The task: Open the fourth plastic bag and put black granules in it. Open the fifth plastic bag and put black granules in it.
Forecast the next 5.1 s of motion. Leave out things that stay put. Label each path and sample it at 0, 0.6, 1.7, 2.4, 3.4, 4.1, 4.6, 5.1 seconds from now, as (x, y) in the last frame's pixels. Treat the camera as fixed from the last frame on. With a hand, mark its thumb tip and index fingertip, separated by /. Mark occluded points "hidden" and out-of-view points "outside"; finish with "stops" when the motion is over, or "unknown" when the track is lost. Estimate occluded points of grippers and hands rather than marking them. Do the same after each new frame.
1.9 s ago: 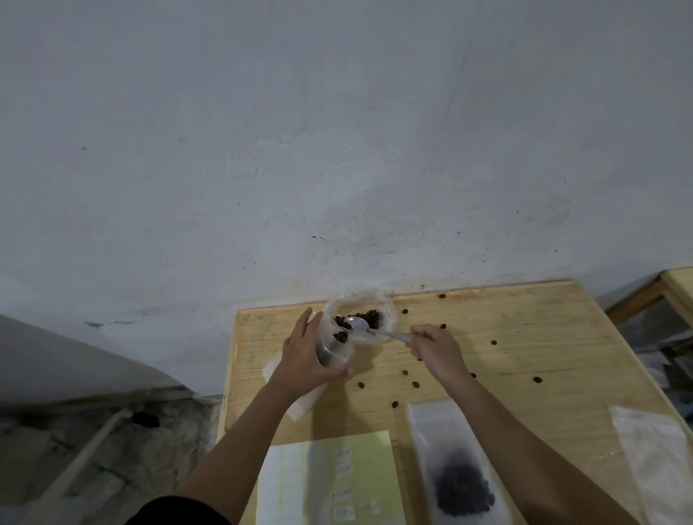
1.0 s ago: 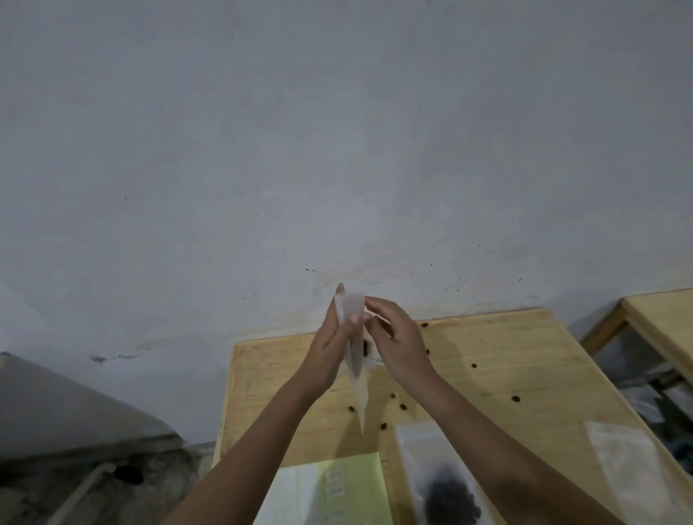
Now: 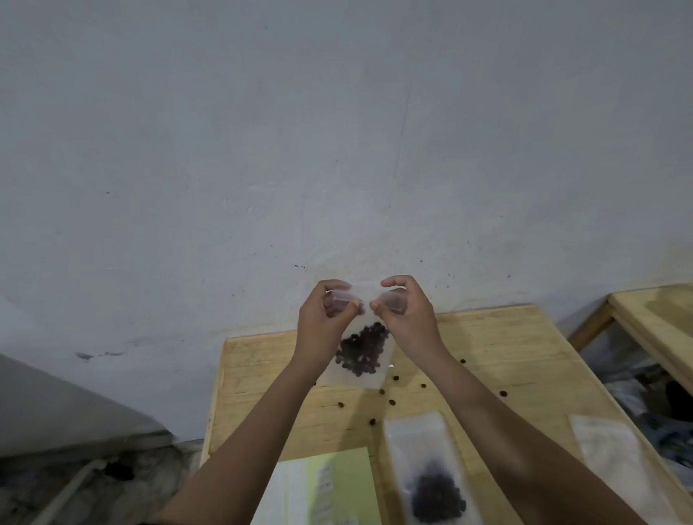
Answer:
translucent plastic zip bag: (362, 342) (377, 341) (475, 377) (446, 477) (456, 479) stops
translucent plastic zip bag: (617, 468) (617, 468) (617, 468) (617, 468) (617, 468) (618, 474) (605, 439) (537, 374)
left hand: (358, 302)/(352, 289) (359, 306)/(367, 298) (438, 366)/(418, 334) (413, 464)/(388, 435) (525, 411)/(504, 388) (605, 476)/(587, 442) (565, 397)/(545, 379) (510, 353)/(510, 354)
right hand: (369, 298)/(381, 284) (397, 308)/(401, 300) (485, 321)/(493, 310) (439, 467)/(437, 425) (554, 423)/(550, 403) (645, 474)/(651, 457) (614, 418)/(610, 397) (546, 351)/(547, 342)

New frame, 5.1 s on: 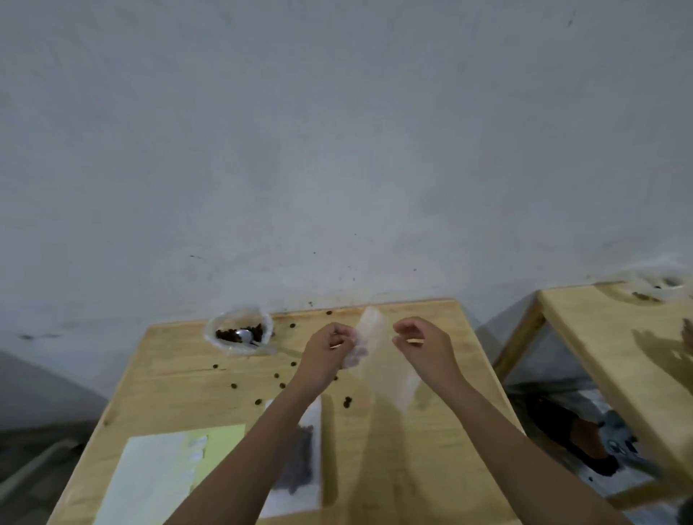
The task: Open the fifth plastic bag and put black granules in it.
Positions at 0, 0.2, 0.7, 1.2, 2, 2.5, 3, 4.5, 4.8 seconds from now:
translucent plastic zip bag: (382, 359) (358, 340) (334, 330) (338, 329) (342, 344) (329, 352) (334, 348) (254, 332) (180, 342)
left hand: (356, 339)/(356, 340) (353, 336)/(356, 330) (342, 335)/(333, 315) (341, 334)/(336, 315) (328, 332)/(339, 325) (303, 330)/(306, 320) (367, 393)/(333, 298) (280, 352)/(259, 301) (197, 358)/(193, 319)
right hand: (394, 338)/(393, 330) (357, 327)/(358, 324) (332, 313)/(331, 313) (338, 319)/(337, 314) (333, 323)/(336, 321) (347, 340)/(334, 336) (344, 326)/(338, 328) (267, 331)/(265, 321) (257, 318)/(258, 314)

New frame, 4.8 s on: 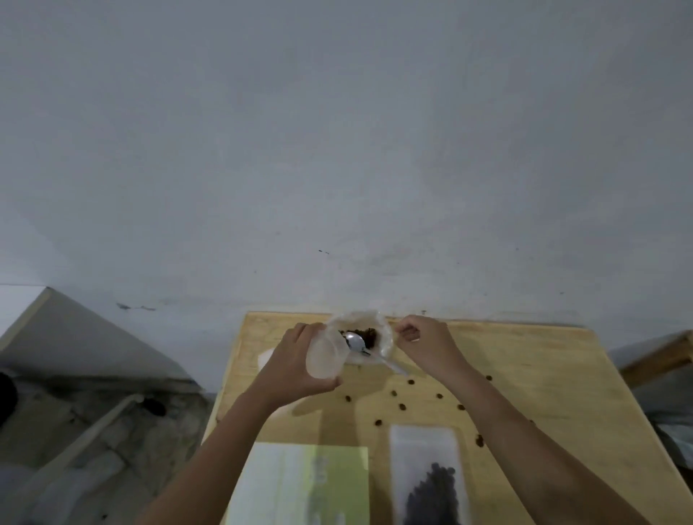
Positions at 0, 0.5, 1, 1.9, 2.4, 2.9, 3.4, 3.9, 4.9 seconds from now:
translucent plastic zip bag: (323, 357) (314, 366) (314, 341) (325, 355) (328, 356) (321, 365) (329, 366) (328, 374) (329, 372)
metal spoon: (372, 353) (363, 346) (371, 337) (376, 326) (376, 340) (369, 340) (364, 353) (383, 336) (370, 353)
left hand: (344, 379)/(327, 326) (325, 388)/(324, 337) (332, 357)/(326, 319) (346, 370)/(325, 322) (348, 377)/(329, 319) (342, 384)/(320, 330) (346, 382)/(324, 331) (346, 393)/(327, 346) (345, 390)/(334, 341)
right hand: (398, 336)/(394, 329) (381, 352)/(382, 352) (387, 336)/(381, 336) (397, 327)/(389, 322) (399, 340)/(388, 338) (399, 342)/(389, 340) (395, 341)/(382, 345) (399, 340)/(393, 333) (396, 353)/(384, 352)

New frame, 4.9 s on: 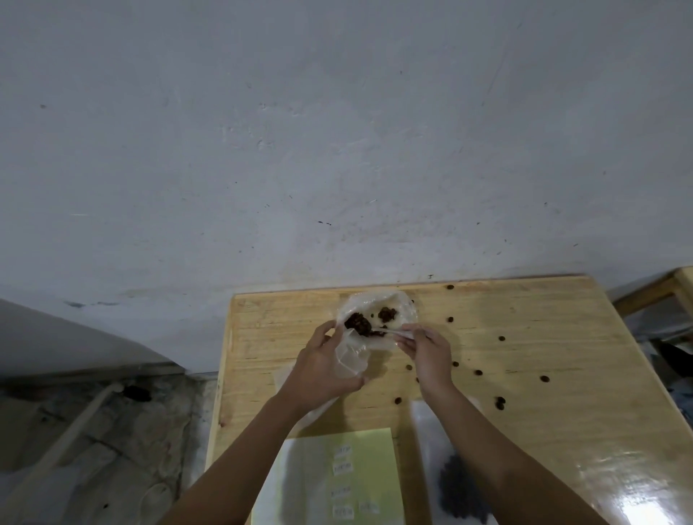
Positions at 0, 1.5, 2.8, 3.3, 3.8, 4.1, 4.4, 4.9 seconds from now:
metal spoon: (386, 330) (397, 312) (381, 336) (390, 331) (384, 341) (407, 326) (400, 331) (377, 338)
left hand: (372, 380)/(345, 322) (370, 387)/(343, 339) (367, 381)/(345, 333) (368, 370)/(332, 322) (372, 370)/(336, 322) (368, 368)/(331, 320) (373, 374)/(334, 323) (367, 380)/(341, 326)
right hand: (415, 327)/(402, 328) (426, 316)/(414, 311) (405, 337)/(394, 336) (425, 335)/(414, 332) (416, 328)/(402, 333) (445, 322)/(430, 323) (422, 341)/(406, 334) (402, 344)/(392, 340)

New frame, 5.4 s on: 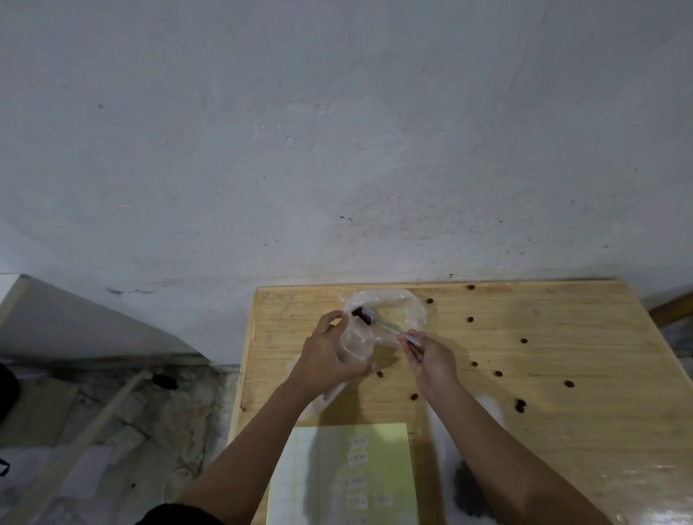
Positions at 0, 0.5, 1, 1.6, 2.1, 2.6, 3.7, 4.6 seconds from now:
translucent plastic zip bag: (353, 346) (354, 338) (352, 335) (349, 341) (355, 344) (353, 349) (430, 366) (474, 368)
metal spoon: (391, 328) (400, 316) (434, 308) (509, 311) (493, 306) (491, 308) hidden (516, 356)
left hand: (381, 366)/(350, 314) (380, 349)/(342, 307) (380, 344)/(341, 302) (384, 342)/(332, 300) (388, 343)/(338, 302) (386, 346)/(331, 303) (405, 321)/(398, 303) (480, 325)/(477, 309)
right hand: (414, 336)/(406, 333) (443, 319)/(429, 317) (481, 316)/(471, 313) (521, 333)/(517, 324) (496, 331)/(497, 325) (500, 336)/(499, 326) (460, 311)/(460, 302) (485, 321)/(495, 312)

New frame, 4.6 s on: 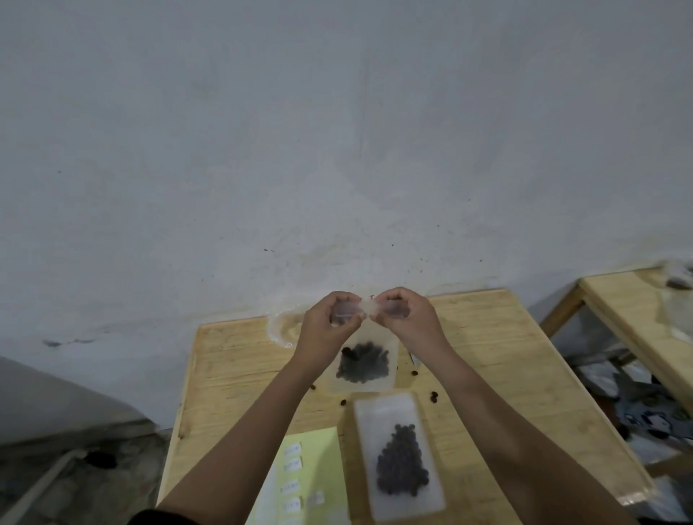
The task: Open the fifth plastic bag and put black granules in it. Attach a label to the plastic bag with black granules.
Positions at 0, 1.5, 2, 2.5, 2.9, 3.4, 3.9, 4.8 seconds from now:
translucent plastic zip bag: (364, 349) (340, 344) (323, 347) (287, 415) (218, 478) (227, 452) (262, 398) (250, 398)
small white label: (292, 450) (292, 450) (292, 450) (292, 450) (292, 450) (292, 429) (248, 359) (239, 358)
left hand: (364, 314)/(360, 302) (344, 315)/(337, 292) (307, 309)/(302, 283) (275, 396)/(278, 382) (197, 464)/(195, 446) (206, 441)/(201, 409) (244, 388)/(244, 350) (235, 390)/(234, 347)
right hand: (369, 311)/(375, 303) (350, 313)/(359, 304) (348, 310)/(352, 304) (317, 351)/(315, 355) (296, 443)/(303, 440) (299, 422)/(301, 424) (247, 359)/(255, 356) (235, 361)/(259, 349)

